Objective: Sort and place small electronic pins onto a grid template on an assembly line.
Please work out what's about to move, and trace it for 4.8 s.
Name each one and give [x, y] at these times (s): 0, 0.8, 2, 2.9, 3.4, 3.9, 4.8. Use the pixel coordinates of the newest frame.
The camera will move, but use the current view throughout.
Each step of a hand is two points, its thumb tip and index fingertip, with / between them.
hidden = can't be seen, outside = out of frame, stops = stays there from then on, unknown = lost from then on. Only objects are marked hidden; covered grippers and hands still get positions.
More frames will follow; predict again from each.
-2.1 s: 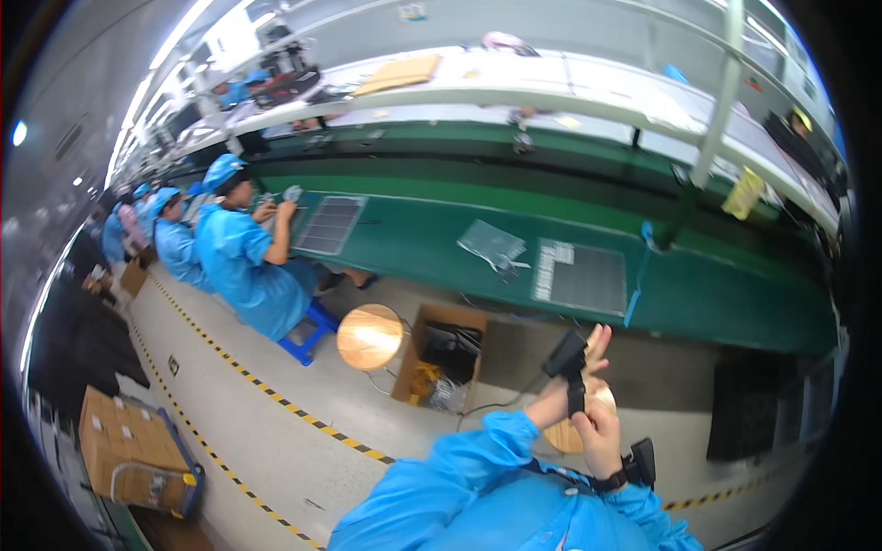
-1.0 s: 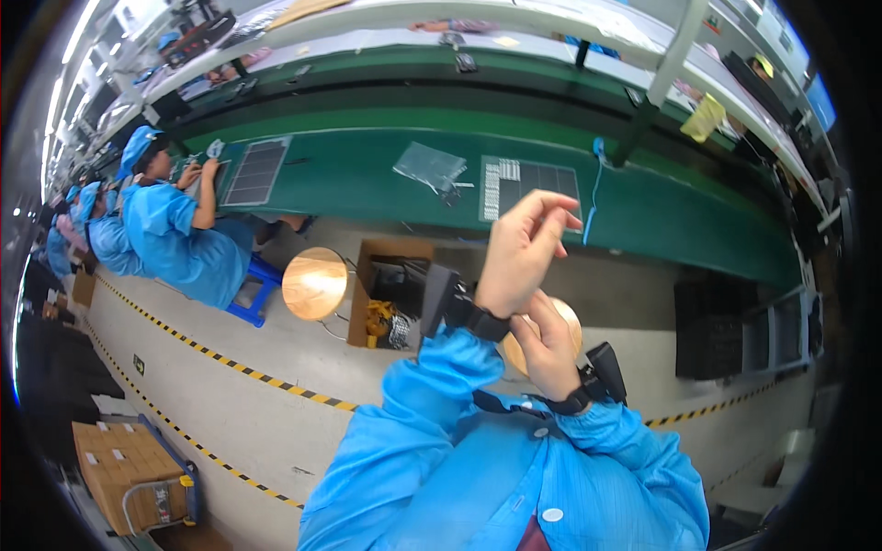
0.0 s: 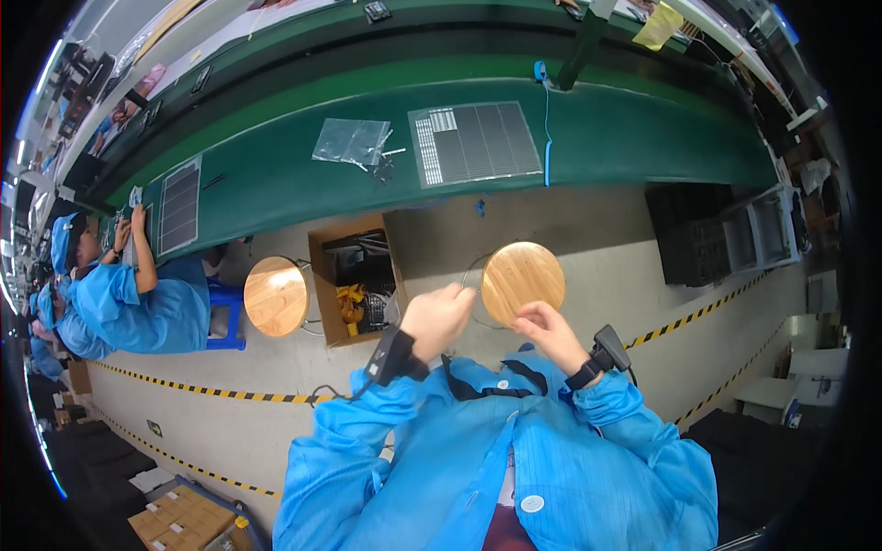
blue anti-static wrist strap: [540, 70] [540, 70] [540, 70] [540, 70] [540, 70] [544, 83] [514, 145]
left hand: [463, 304]/[466, 298] [532, 229]/[533, 224] [496, 243]/[490, 232] [472, 250]/[471, 237] [424, 244]/[423, 244] [357, 180]/[363, 181] [522, 156]/[521, 143]
right hand: [517, 322]/[517, 312] [531, 286]/[520, 269] [569, 158]/[574, 137] [570, 150]/[573, 133] [541, 128]/[558, 130] [560, 111]/[555, 109] [532, 177]/[534, 166]

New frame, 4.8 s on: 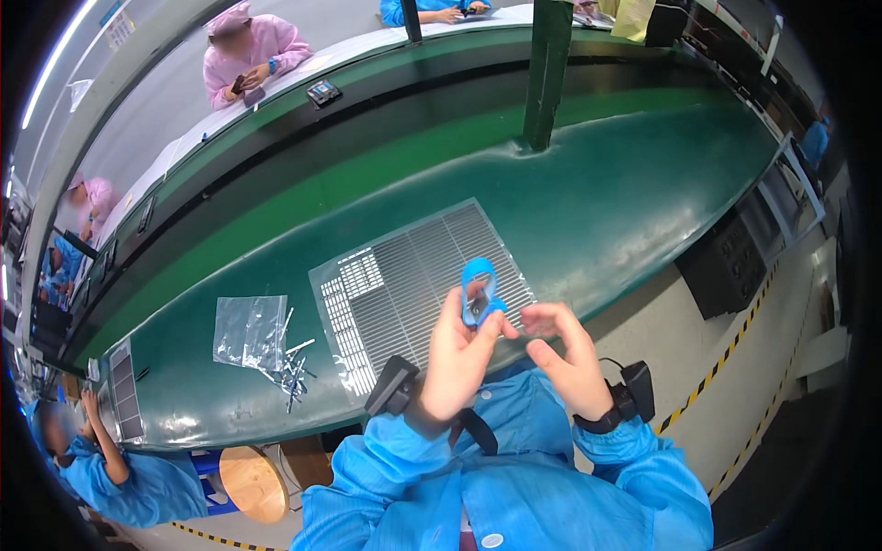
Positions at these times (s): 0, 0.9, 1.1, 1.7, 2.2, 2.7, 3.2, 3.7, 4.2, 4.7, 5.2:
blue anti-static wrist strap: [478, 291] [487, 312] [484, 301] [487, 308] [468, 311] [489, 290] [521, 292] [471, 293] [469, 308] [473, 314] [498, 309]
left hand: [497, 310]/[490, 280] [476, 322]/[481, 320] [465, 310]/[475, 308] [483, 332]/[482, 326] [471, 328]/[469, 322] [478, 319]/[482, 316] [510, 323]/[511, 320] [458, 317]/[460, 279] [478, 323]/[477, 288] [473, 344]/[436, 326] [490, 361]/[475, 354]
right hand: [523, 345]/[523, 316] [500, 318]/[505, 265] [514, 305]/[509, 280] [505, 313]/[502, 294] [482, 348]/[460, 322] [503, 302]/[487, 265] [498, 247]/[506, 205] [404, 254]/[403, 218] [375, 300]/[370, 262] [397, 270]/[404, 247] [409, 257]/[409, 248]

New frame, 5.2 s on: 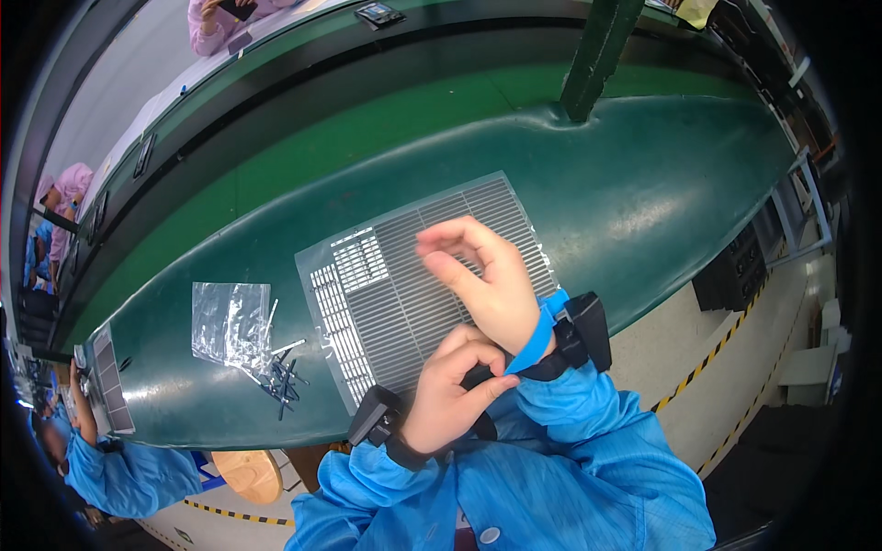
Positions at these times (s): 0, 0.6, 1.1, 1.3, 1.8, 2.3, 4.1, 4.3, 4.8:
clear plastic bag: [230, 324] [230, 324] [230, 324] [230, 324] [230, 324] [230, 324] [167, 188] [298, 148] [355, 199]
blue anti-static wrist strap: [537, 335] [528, 347] [506, 322] [499, 341] hidden hidden hidden hidden hidden
left hand: [513, 380]/[497, 371] [538, 355]/[505, 295] [507, 352]/[481, 294] [507, 346]/[496, 293] [487, 373]/[426, 321] [272, 427]/[262, 417] [216, 294]/[203, 273] [329, 224]/[326, 190] [340, 222]/[320, 224]
right hand: [428, 258]/[426, 242] [507, 196]/[452, 222] [413, 225]/[416, 224] [385, 277]/[385, 269] [455, 246]/[451, 224] [471, 310]/[461, 244] [327, 248]/[349, 149] [357, 195]/[370, 110] [400, 198]/[403, 178]

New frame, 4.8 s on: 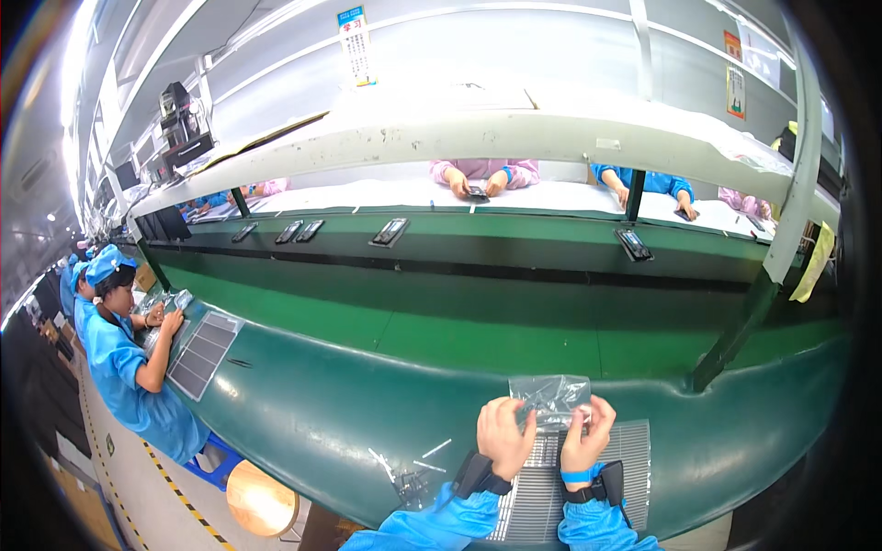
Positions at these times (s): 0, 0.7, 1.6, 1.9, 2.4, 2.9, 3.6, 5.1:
clear plastic bag: [550, 401] [548, 398] [552, 402] [568, 414] [555, 395] [571, 411] [560, 419] [546, 411]
left hand: [532, 411]/[522, 407] [529, 413]/[525, 409] [533, 409]/[536, 409] [554, 422]/[558, 427] [526, 400]/[534, 414] [579, 433]/[566, 444] [524, 414]/[540, 415] [532, 431]/[524, 411]
right hand: [576, 412]/[585, 401] [566, 411]/[577, 405] [579, 407]/[583, 400] [595, 403]/[591, 399] [582, 408]/[568, 408] [605, 400]/[599, 411] [598, 413]/[586, 410] [548, 428]/[564, 394]

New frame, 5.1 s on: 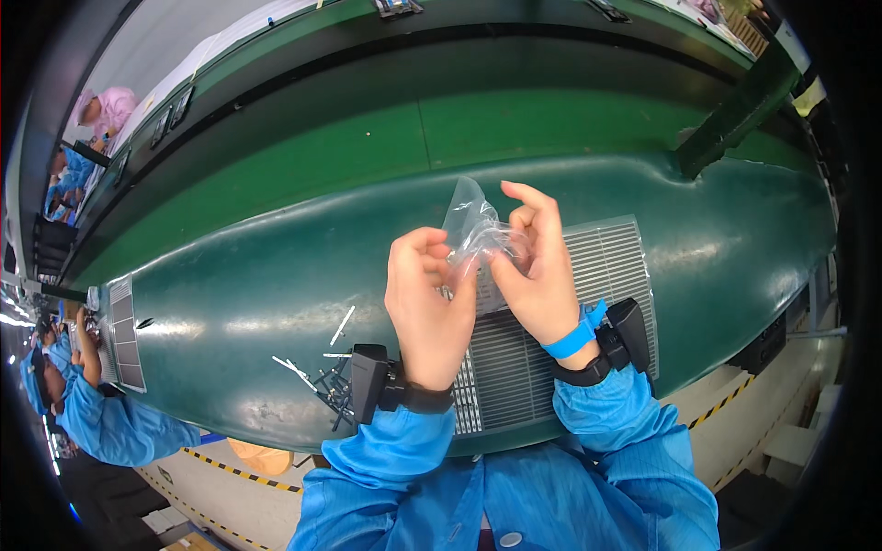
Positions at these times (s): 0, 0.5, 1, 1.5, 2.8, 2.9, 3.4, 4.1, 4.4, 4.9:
clear plastic bag: [478, 230] [483, 227] [470, 252] [509, 224] [479, 234] [476, 237] [448, 254] [381, 249] [376, 258] [381, 256]
left hand: [467, 265]/[442, 238] [494, 276]/[478, 274] [421, 257]/[408, 254] [524, 284]/[532, 254] [468, 259]/[447, 249] [463, 263]/[442, 252] [427, 295]/[390, 296] [359, 288]/[369, 267] [369, 330]/[361, 302] [378, 281]/[345, 252]
right hand: [490, 257]/[500, 196] [507, 252]/[517, 236] [518, 261]/[510, 242] [540, 225]/[547, 224] [506, 263]/[499, 254] [498, 263]/[496, 254] [485, 280]/[477, 268] [479, 343]/[480, 270] unknown

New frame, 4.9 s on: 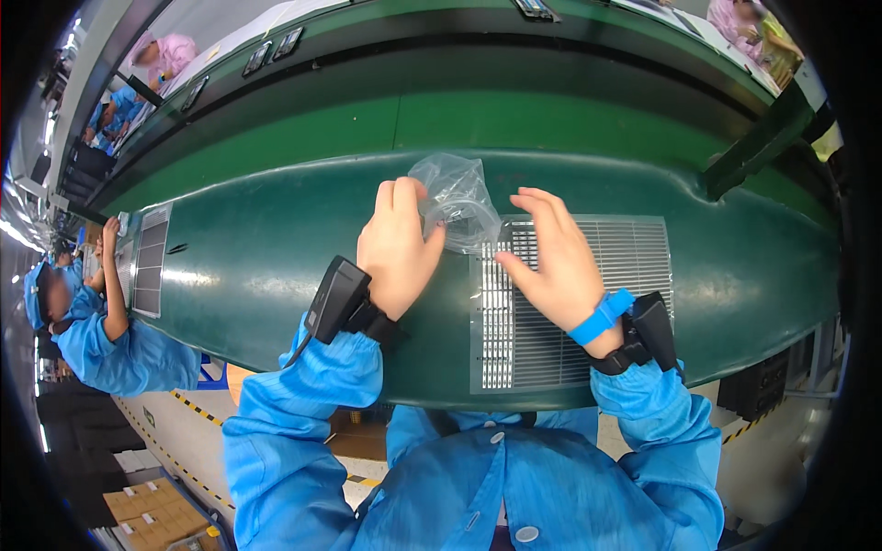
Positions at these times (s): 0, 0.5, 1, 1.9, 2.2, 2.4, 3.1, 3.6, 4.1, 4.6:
clear plastic bag: [453, 201] [472, 207] [500, 179] [543, 228] [537, 227] [537, 222] [536, 217] [528, 204] [537, 215] [524, 202]
left hand: [442, 227]/[420, 195] [440, 211]/[416, 202] [503, 217]/[494, 200] [508, 199]/[517, 225] [494, 198]/[507, 184] [500, 203]/[508, 187] [497, 203]/[500, 182] [498, 217]/[488, 210] [495, 239]/[494, 228] [470, 206]/[464, 216]
right hand: [505, 256]/[522, 198] [501, 194]/[501, 172] [518, 211]/[514, 177] [577, 199]/[568, 206] [562, 197]/[550, 200] [574, 190]/[561, 188] [560, 191]/[550, 192] [510, 225]/[550, 171] [555, 213]/[556, 171] [557, 220]/[562, 174]

